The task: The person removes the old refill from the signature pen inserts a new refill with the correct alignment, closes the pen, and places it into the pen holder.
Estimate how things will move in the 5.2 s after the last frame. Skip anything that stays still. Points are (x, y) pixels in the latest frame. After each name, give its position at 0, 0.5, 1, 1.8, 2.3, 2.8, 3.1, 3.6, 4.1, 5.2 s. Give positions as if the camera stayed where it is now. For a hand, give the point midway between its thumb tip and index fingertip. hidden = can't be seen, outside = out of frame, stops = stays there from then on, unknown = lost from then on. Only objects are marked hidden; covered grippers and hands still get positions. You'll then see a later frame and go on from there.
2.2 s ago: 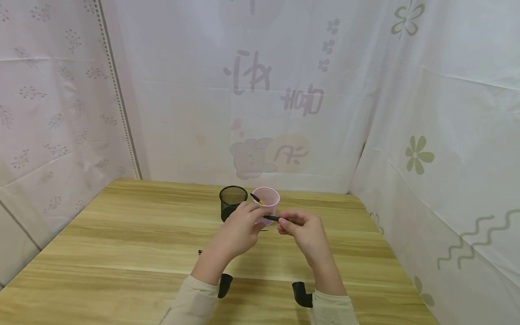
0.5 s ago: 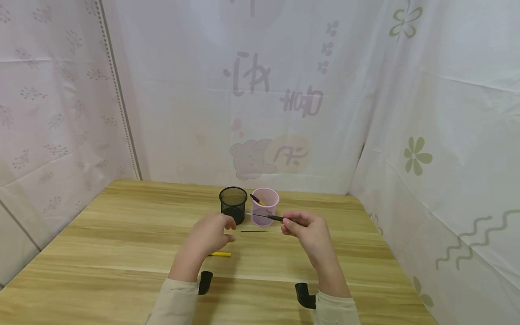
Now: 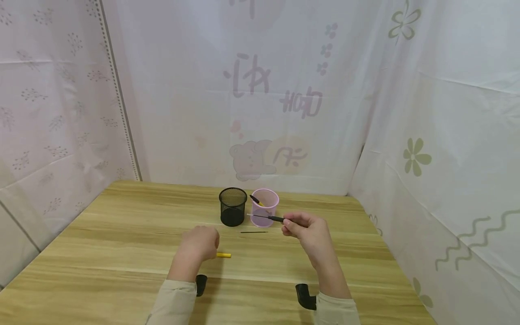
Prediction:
yellow pen barrel with black clip: (219, 255) (217, 257) (217, 257) (220, 235) (230, 222) (232, 215) (231, 213) (236, 217) (230, 214) (239, 219)
left hand: (222, 252) (220, 258) (221, 257) (225, 237) (237, 220) (239, 211) (238, 210) (243, 213) (237, 211) (249, 215)

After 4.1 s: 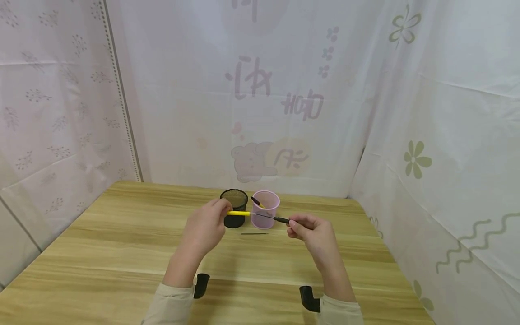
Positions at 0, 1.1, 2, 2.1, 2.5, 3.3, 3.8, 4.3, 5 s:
yellow pen barrel with black clip: (233, 213) (244, 217) (248, 219) (248, 219) (249, 221) (251, 222) (248, 217) stops
left hand: (238, 212) (250, 216) (255, 217) (255, 218) (255, 219) (258, 219) (251, 215) stops
right hand: (298, 221) (292, 222) (290, 222) (289, 222) (289, 223) (291, 225) (288, 221) (290, 221) (287, 218)

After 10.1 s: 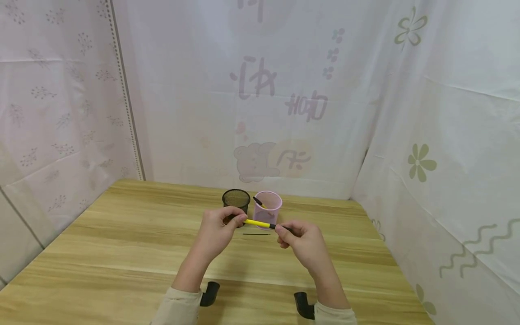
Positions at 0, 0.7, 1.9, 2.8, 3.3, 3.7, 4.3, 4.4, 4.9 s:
black pen grip section: (280, 227) (280, 227) (272, 235) (289, 219) (293, 217) (293, 200) (288, 200) (288, 200) (292, 204)
yellow pen barrel with black clip: (252, 222) (255, 221) (250, 220) (274, 196) (291, 189) (279, 181) (273, 186) (273, 189) (276, 210)
left hand: (256, 219) (258, 218) (255, 209) (248, 208) (250, 210) stops
right hand: (284, 230) (287, 229) (278, 239) (295, 220) (298, 217) (298, 204) stops

